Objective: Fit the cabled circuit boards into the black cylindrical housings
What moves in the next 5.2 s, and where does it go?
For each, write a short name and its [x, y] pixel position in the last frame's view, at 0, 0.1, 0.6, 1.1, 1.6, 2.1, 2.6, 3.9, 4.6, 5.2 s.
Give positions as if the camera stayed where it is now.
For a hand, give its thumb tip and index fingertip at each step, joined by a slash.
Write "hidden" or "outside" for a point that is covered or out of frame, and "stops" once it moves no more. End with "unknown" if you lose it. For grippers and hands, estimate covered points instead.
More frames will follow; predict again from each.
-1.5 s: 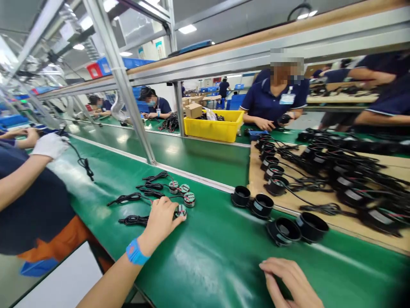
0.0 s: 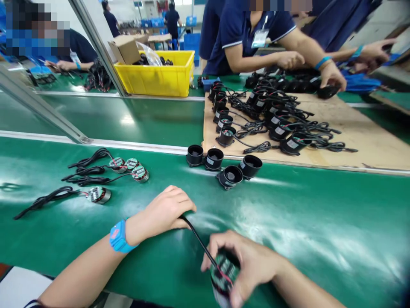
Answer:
black cylindrical housing: [195, 156] [195, 156] [192, 159] [198, 215] [201, 223] [205, 225] [209, 219] [213, 216] [222, 223] [210, 222]
round circuit board with cable: [225, 278] [225, 274] [225, 255] [224, 232] [195, 227] [199, 228] [203, 228] [208, 220] [220, 232] [205, 228]
left hand: [196, 234]/[197, 216] [203, 239]/[206, 209] [198, 168]/[184, 139] [203, 236]/[198, 205] [208, 240]/[202, 216] [205, 249]/[204, 213] [194, 239]/[187, 187] [190, 222]/[184, 184] [181, 212]/[181, 184] [177, 207]/[180, 184]
right hand: [231, 307]/[212, 271] outside unknown

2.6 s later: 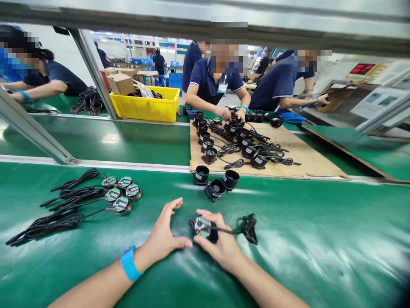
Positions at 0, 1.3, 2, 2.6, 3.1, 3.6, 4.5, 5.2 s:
black cylindrical housing: [204, 229] [207, 228] [215, 233] [204, 235] [196, 243] [196, 240] [194, 245] [195, 244]
round circuit board with cable: [202, 227] [209, 226] [223, 236] [208, 236] [199, 241] [196, 240] [195, 247] [195, 244]
left hand: [193, 250]/[182, 203] [188, 233]/[179, 200] [179, 225]/[176, 200] [176, 220]/[175, 201] [177, 222]/[178, 202] [176, 223]/[179, 203] [193, 261]/[196, 236] [193, 253]/[193, 233]
right hand: [201, 237]/[208, 220] [199, 238]/[205, 211] [194, 242]/[200, 212] [191, 248]/[197, 216] [187, 267]/[193, 223] [186, 263]/[192, 223] [198, 247]/[195, 233] [200, 248]/[195, 231]

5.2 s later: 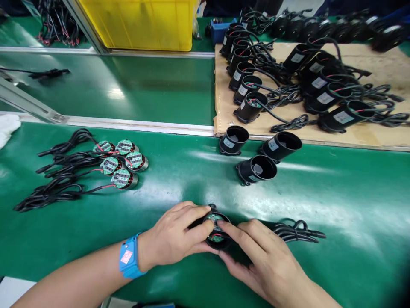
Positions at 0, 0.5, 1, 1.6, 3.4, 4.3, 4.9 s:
black cylindrical housing: [216, 230] [216, 228] [217, 227] [213, 224] [350, 108] [333, 108] [324, 79]
round circuit board with cable: [216, 228] [216, 227] [216, 227] [214, 224] [359, 101] [336, 102] [325, 75]
black housing with fitted board and cable: [343, 116] [343, 116] [343, 116] [343, 116] [343, 116] [325, 82] [317, 63]
left hand: [216, 251]/[216, 224] [219, 255]/[212, 222] [220, 258]/[213, 222] [212, 248]/[215, 219] [251, 220]/[281, 181] [320, 115]/[333, 71] [315, 85]/[325, 44]
right hand: [226, 244]/[219, 223] [223, 221]/[217, 210] [219, 221]/[218, 218] [211, 256]/[217, 208] [371, 116]/[368, 124] [317, 120]/[370, 90] [307, 94]/[345, 69]

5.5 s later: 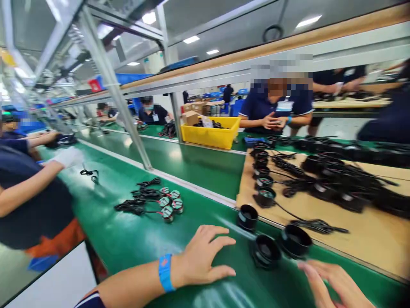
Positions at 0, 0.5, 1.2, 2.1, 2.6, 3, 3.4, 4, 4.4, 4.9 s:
black cylindrical housing: [266, 252] [266, 252] [266, 252] [266, 252] [266, 252] [258, 265] [236, 295] [239, 294] [235, 281] [268, 300]
round circuit board with cable: [167, 213] [163, 218] [236, 287] [237, 278] [265, 280] [296, 283] [243, 282] [242, 283] [236, 274] [271, 298]
left hand: [234, 273]/[232, 239] [171, 223]/[166, 218] [228, 273]/[237, 272] [215, 269]/[221, 259] [246, 251]/[246, 232] [262, 293]/[269, 259] outside/[251, 291] outside/[250, 289] outside/[237, 260] [212, 270]/[211, 228]
right hand: [303, 273]/[300, 272] [221, 285]/[222, 297] outside/[233, 279] outside/[237, 291] outside outside/[307, 285] outside/[247, 282] [229, 306]/[244, 279] [226, 294]/[235, 259] [238, 284]/[256, 259]

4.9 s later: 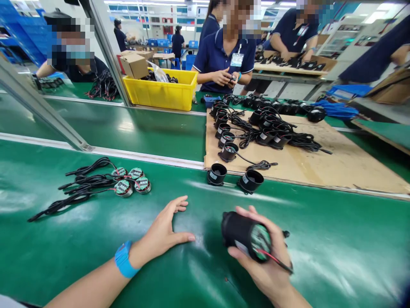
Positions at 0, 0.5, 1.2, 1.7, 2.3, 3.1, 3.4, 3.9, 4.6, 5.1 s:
black cylindrical housing: [245, 235] [221, 231] [209, 233] [206, 232] [202, 240] [285, 150] [278, 141] [277, 145] stops
round circuit board with cable: [259, 241] [226, 232] [208, 232] [206, 231] [202, 239] [285, 148] [280, 137] [279, 141] stops
black housing with fitted board and cable: [229, 152] [229, 152] [229, 152] [229, 152] [229, 152] hidden hidden [230, 146] [266, 137] [263, 142]
left hand: [196, 234]/[186, 195] [195, 230]/[187, 196] [194, 229]/[188, 197] [208, 262]/[203, 214] [206, 246]/[211, 227] [291, 162]/[297, 142] [287, 143]/[287, 136] [228, 154]/[236, 139] [268, 140]/[268, 128] [197, 181]/[195, 176]
right hand: [220, 235]/[233, 208] [210, 240]/[218, 210] [200, 250]/[204, 217] [202, 251]/[218, 204] [259, 234]/[252, 230] [363, 176]/[354, 169] [337, 157]/[333, 150] [264, 160]/[263, 151] [317, 160]/[323, 154] [263, 186]/[264, 184]

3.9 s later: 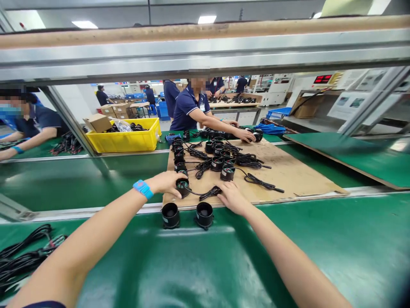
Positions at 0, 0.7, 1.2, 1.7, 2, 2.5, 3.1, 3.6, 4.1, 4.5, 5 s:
black cylindrical housing: [170, 215] [170, 215] [170, 215] [170, 215] [170, 215] [170, 215] [170, 215] [170, 215] [170, 223] outside outside
round circuit board with cable: [39, 278] [39, 278] [39, 278] outside outside outside outside outside [194, 300] outside outside
black housing with fitted board and cable: [182, 187] [215, 171] [211, 177] stops
left hand: [180, 196]/[186, 179] [215, 174]/[213, 163] [136, 240]/[138, 233] [57, 305]/[48, 284] outside/[102, 304] [143, 282]/[144, 279] [155, 277]/[156, 273] [178, 297]/[183, 268] [174, 238]/[174, 210] outside/[172, 285] outside/[174, 295]
right hand: [216, 194]/[214, 185] [256, 186]/[260, 178] [207, 227]/[211, 223] [168, 279]/[169, 259] outside/[134, 285] outside outside outside [201, 307]/[209, 265] outside/[186, 279] outside/[157, 295]

